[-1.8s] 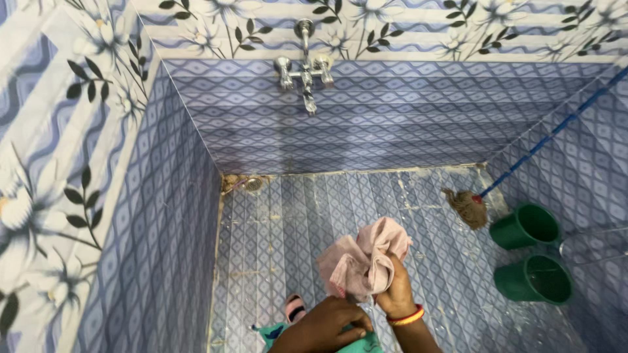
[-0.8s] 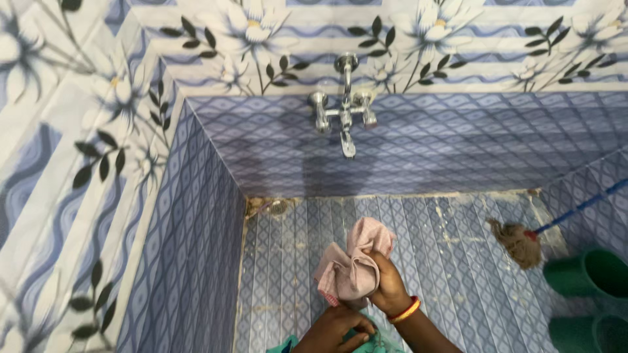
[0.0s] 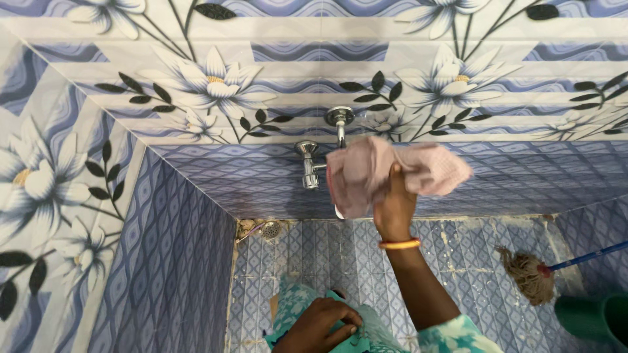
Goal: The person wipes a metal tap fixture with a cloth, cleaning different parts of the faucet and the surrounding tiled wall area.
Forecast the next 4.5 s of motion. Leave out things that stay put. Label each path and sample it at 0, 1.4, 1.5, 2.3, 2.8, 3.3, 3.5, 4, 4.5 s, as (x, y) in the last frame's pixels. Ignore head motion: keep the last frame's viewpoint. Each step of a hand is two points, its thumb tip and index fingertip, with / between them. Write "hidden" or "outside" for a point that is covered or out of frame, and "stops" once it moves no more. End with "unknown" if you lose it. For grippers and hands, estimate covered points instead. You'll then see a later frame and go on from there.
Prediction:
pink cloth: (388, 172) (342, 146) (343, 148) (331, 164) (334, 147) (342, 145) (340, 144) (335, 154) (331, 170)
left hand: (353, 334)/(355, 326) (287, 269)/(290, 268) (286, 271)/(290, 268) (291, 276)/(294, 273) (288, 274)/(292, 272) (295, 278)/(298, 277) (295, 277)/(299, 274) (291, 280)/(295, 277) (290, 279)/(294, 277)
right hand: (399, 171)/(390, 177) (326, 140)/(333, 135) (326, 144)/(333, 137) (317, 148)/(324, 143) (316, 146)/(321, 145) (321, 150)/(326, 143) (318, 144)/(322, 138) (320, 151)/(330, 142) (324, 158)/(326, 147)

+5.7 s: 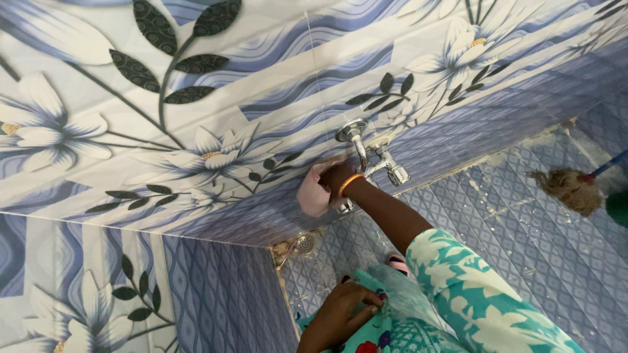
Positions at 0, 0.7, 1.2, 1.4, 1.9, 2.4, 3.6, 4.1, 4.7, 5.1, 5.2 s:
pink cloth: (316, 189) (312, 193) (320, 195) (316, 192) (313, 185) (327, 182) (334, 186) (337, 201) (349, 248) (389, 229) (408, 212)
left hand: (375, 311)/(375, 304) (376, 318)/(377, 312) (377, 314)/(377, 306) (374, 311)/(376, 304) (348, 246)/(339, 223) (350, 206)/(337, 184) (361, 206)/(341, 184) (311, 216)/(302, 202) (389, 300)/(395, 303) (355, 277)/(364, 269) (363, 270)/(375, 257)
right hand: (330, 199)/(324, 179) (324, 209)/(321, 185) (329, 209)/(335, 194) (324, 211)/(335, 193) (328, 200)/(333, 191) (328, 217)/(331, 191) (336, 227)/(340, 200) (382, 243)/(372, 237) (337, 243)/(339, 210) (406, 224)/(414, 205) (431, 210)/(439, 195)

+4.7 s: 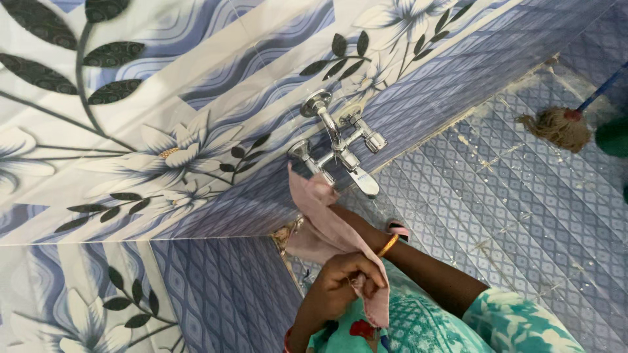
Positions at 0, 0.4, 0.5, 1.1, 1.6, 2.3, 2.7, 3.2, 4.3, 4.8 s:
pink cloth: (329, 233) (368, 208) (385, 188) (364, 148) (341, 179) (356, 164) (352, 186) (348, 158) (349, 162) (347, 165)
left hand: (370, 281)/(377, 283) (336, 262)/(343, 253) (343, 254)/(353, 240) (366, 245)/(362, 217) (362, 244)/(361, 220) (343, 209)/(317, 185) (321, 201)/(323, 200) (332, 173)/(303, 163) (332, 175)/(315, 170) (326, 171)/(317, 166)
right hand: (319, 229)/(316, 196) (387, 201)/(393, 180) (410, 183)/(417, 166) (334, 164)/(353, 143) (354, 163)/(360, 141) (355, 176)/(357, 147) (364, 201)/(371, 173) (351, 161)/(351, 147) (345, 166)/(352, 151) (346, 179)/(356, 157)

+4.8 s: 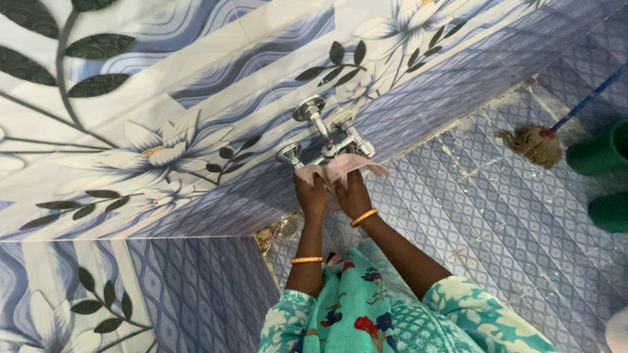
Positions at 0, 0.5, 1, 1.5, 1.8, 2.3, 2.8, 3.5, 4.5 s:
pink cloth: (339, 169) (338, 170) (352, 192) (334, 203) (331, 203) (332, 201) (367, 148) (336, 163) (344, 171)
left hand: (316, 175)/(307, 169) (309, 172)/(311, 165) (310, 174)/(314, 172) (314, 173)/(313, 170) (314, 172)/(310, 168) (317, 172)/(306, 166) (338, 197)/(321, 182) (344, 219)/(329, 189) (345, 221)/(336, 189)
right hand: (338, 184)/(348, 161) (335, 180)/(342, 163) (353, 211)/(350, 196) (336, 225)/(331, 209) (335, 229)/(328, 214) (334, 229)/(329, 212) (357, 165)/(360, 167) (334, 140)/(331, 134) (343, 145)/(338, 134)

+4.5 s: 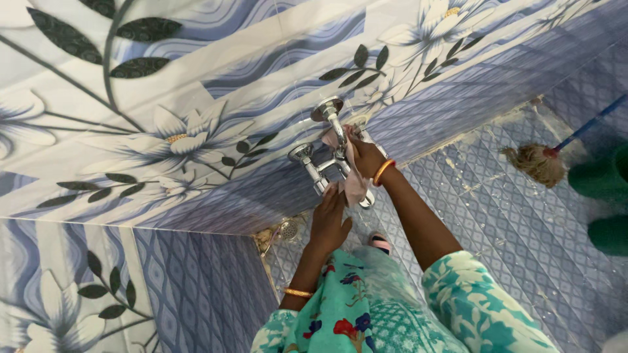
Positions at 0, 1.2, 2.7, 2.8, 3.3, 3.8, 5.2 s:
pink cloth: (350, 172) (392, 164) (380, 160) (374, 159) (366, 185) (380, 159) (351, 208)
left hand: (350, 220)/(343, 188) (335, 203)/(338, 188) (337, 195)/(333, 181) (336, 197)/(332, 182) (335, 195)/(329, 180) (334, 187)/(320, 163) (332, 189)/(320, 167)
right hand: (351, 146)/(347, 135) (404, 176)/(400, 161) (368, 169)/(374, 161) (369, 165)/(374, 158) (366, 149)/(369, 150) (361, 181)/(363, 177) (335, 159)/(335, 159)

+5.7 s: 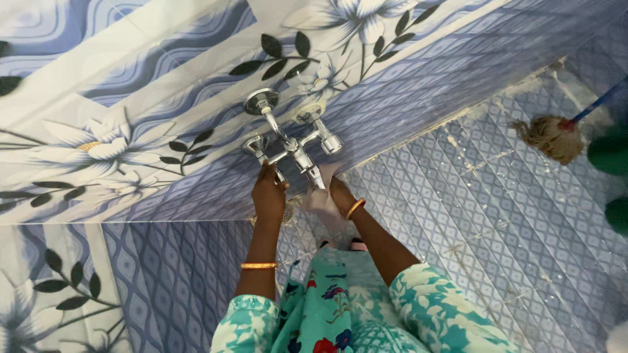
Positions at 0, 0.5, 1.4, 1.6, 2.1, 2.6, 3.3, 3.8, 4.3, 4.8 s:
pink cloth: (324, 204) (341, 185) (312, 179) (316, 186) (327, 208) (331, 218) (244, 111) (274, 119) (296, 85) (236, 110)
right hand: (317, 198)/(318, 193) (320, 197)/(324, 189) (300, 147)/(304, 145) (301, 147)/(306, 145) (316, 181)/(320, 177) (331, 195)/(337, 191) (255, 133)/(247, 118) (262, 120)/(267, 101) (267, 116)/(279, 105) (263, 133)/(255, 120)

